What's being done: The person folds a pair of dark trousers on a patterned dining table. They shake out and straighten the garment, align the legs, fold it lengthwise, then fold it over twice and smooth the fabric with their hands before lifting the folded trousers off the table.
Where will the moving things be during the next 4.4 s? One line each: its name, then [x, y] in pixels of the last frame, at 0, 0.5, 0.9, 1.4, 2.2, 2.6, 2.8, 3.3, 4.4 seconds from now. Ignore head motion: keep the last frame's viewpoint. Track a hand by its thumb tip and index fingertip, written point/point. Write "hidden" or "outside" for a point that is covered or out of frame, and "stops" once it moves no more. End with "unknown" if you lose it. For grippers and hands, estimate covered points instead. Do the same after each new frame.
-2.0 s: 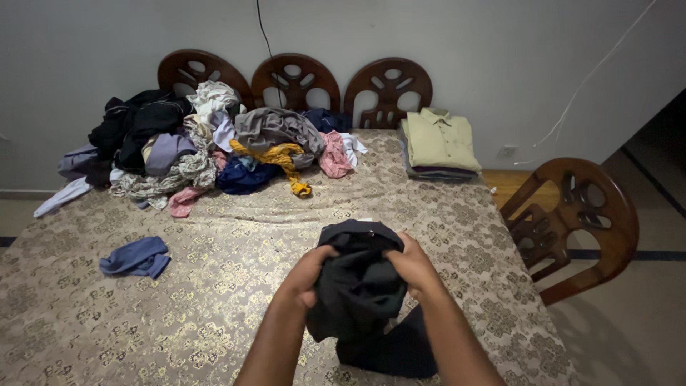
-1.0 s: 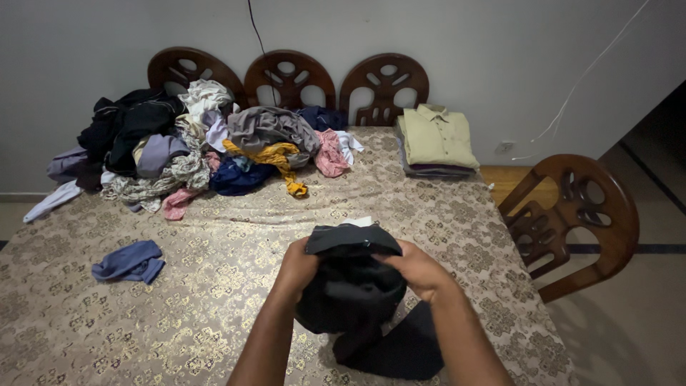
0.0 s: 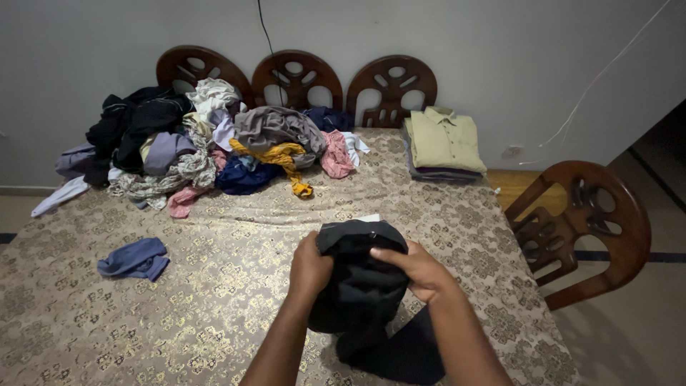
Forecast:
dark trousers: [362, 294] [369, 295] [365, 297] [368, 295] [367, 295] [368, 295] [378, 295] [365, 303] [368, 306]
left hand: [327, 253]/[324, 237] [355, 260]/[360, 254] [328, 252]/[329, 232] [360, 264]/[366, 261] [339, 253]/[349, 246] [343, 244]/[346, 233] [362, 269]/[371, 258] [343, 252]/[341, 242] [341, 264]/[340, 247]
right hand: [379, 254]/[376, 247] [398, 246]/[393, 230] [379, 267]/[376, 244] [402, 246]/[396, 238] [373, 269]/[389, 233] [385, 263]/[387, 236] [411, 251]/[413, 233] [368, 280]/[369, 253] [374, 282]/[372, 264]

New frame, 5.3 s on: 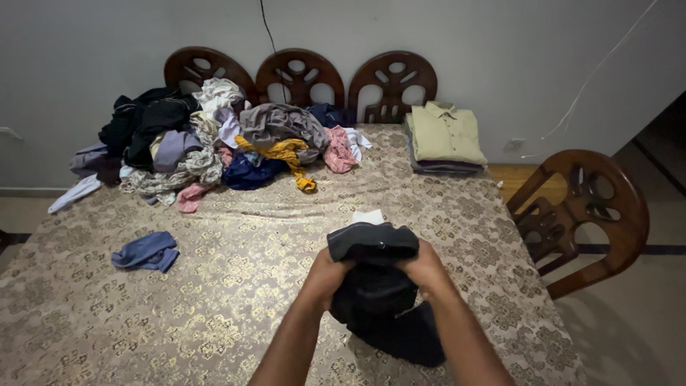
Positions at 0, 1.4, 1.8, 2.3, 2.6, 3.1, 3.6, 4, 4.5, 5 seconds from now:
dark trousers: [375, 292] [361, 286] [336, 275] [307, 276] [307, 273] [319, 252] [343, 294] [351, 305] [360, 283] [358, 288]
left hand: [360, 260]/[363, 243] [337, 241]/[355, 247] [321, 232]/[343, 231] [270, 228]/[275, 237] [248, 233]/[234, 236] [234, 205]/[256, 207] [324, 258]/[316, 247] [324, 290]/[319, 293] [302, 303]/[285, 302] [293, 230]/[286, 234]
right hand: [389, 259]/[388, 242] [379, 236]/[361, 243] [366, 236]/[370, 236] [503, 215]/[519, 231] [532, 230]/[534, 232] [555, 253]/[568, 251] [367, 244]/[358, 252] [367, 261]/[364, 261] [363, 283]/[356, 291] [396, 233]/[408, 223]

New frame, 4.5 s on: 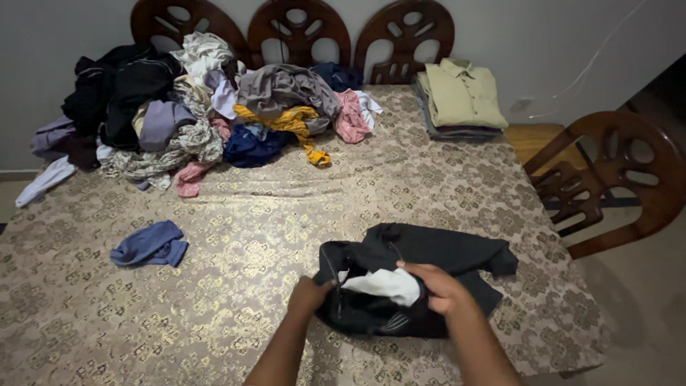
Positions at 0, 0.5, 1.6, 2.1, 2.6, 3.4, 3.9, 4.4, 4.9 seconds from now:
dark trousers: [394, 262] [392, 267] [386, 189] [383, 191] [388, 198] stops
left hand: [333, 285]/[314, 285] [319, 212]/[310, 216] [374, 273]/[370, 265] [369, 257]/[362, 251] [370, 259]/[367, 252] [357, 253]/[354, 252] [359, 254]/[355, 255] [367, 224]/[374, 212] [366, 239]/[376, 223]
right hand: [403, 264]/[395, 272] [426, 206]/[437, 195] [393, 244]/[391, 229] [381, 254]/[388, 234] [390, 252]/[391, 248] [372, 236]/[374, 226] [373, 237]/[375, 230] [377, 235]/[377, 231] [375, 259]/[375, 261]

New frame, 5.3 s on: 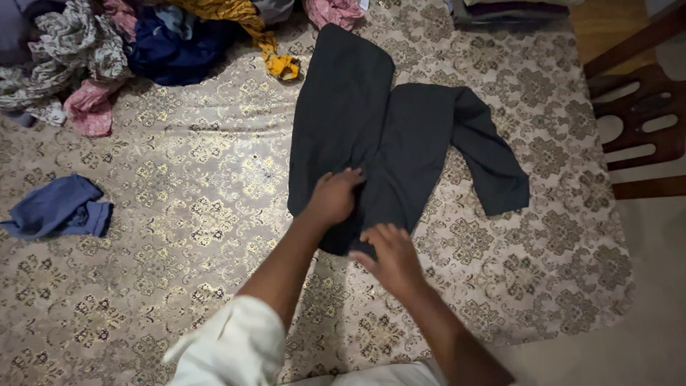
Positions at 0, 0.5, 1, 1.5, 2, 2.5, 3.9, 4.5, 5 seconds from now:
dark trousers: [378, 137] [385, 144] [383, 148] [385, 148] [390, 147] [389, 146] [393, 148] [411, 165] [418, 194]
left hand: [345, 193]/[364, 174] [346, 249]/[349, 238] [336, 242]/[331, 236] [348, 233]/[342, 233] [369, 238]/[361, 235] [374, 240]/[375, 238] [371, 251]/[368, 231] [357, 231]/[349, 214] [301, 251]/[305, 236]
right hand: [354, 259]/[366, 242] [366, 262]/[371, 251] [373, 259]/[378, 252] [389, 237]/[397, 231] [386, 252]/[383, 240] [395, 248]/[395, 236] [393, 235]/[397, 230] [435, 218]/[444, 208] [471, 231]/[470, 210]

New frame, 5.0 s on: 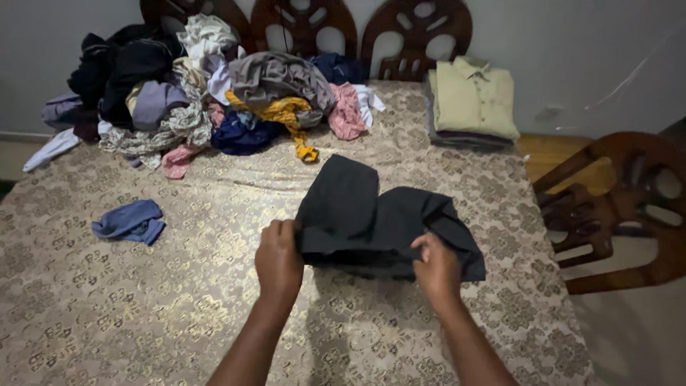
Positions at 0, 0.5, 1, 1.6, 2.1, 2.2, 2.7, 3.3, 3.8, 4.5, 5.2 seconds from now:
dark trousers: [375, 220] [383, 232] [379, 234] [308, 248] [391, 258] [386, 263] [331, 265] [346, 268] [346, 269] [351, 275] [353, 274]
left hand: [292, 242]/[296, 229] [320, 272]/[314, 268] [317, 263]/[305, 251] [217, 254]/[213, 224] [339, 269]/[357, 254] [306, 248]/[320, 234] [230, 263]/[228, 261] [274, 272]/[246, 260] [255, 252]/[244, 250] [234, 264]/[227, 270] [246, 269]/[236, 269]
right hand: [418, 261]/[416, 243] [430, 246]/[429, 239] [458, 259]/[450, 241] [377, 252]/[369, 242] [502, 233]/[507, 216] [468, 227]/[481, 214] [386, 239]/[386, 226] [460, 267]/[462, 261] [434, 273]/[427, 262] [489, 250]/[496, 241] [473, 257]/[492, 250]

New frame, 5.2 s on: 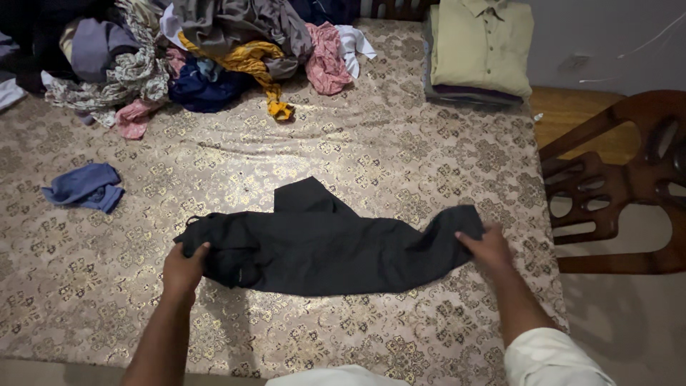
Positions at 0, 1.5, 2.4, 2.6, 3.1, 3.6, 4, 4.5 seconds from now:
dark trousers: [324, 251] [302, 250] [297, 254] [297, 256] [299, 263] [304, 250] [304, 251] [264, 272]
left hand: [207, 244]/[199, 243] [147, 232]/[149, 232] [135, 234]/[137, 238] [127, 233]/[130, 231] [165, 244]/[143, 230] [316, 303]/[316, 269] [319, 296]/[311, 269] [375, 278]/[378, 268]
right hand: [457, 236]/[481, 228] [484, 279]/[471, 286] [486, 271]/[481, 272] [500, 273]/[502, 273] [479, 278]/[482, 282] [462, 288]/[483, 282] [461, 279]/[480, 275] [371, 285]/[368, 268]

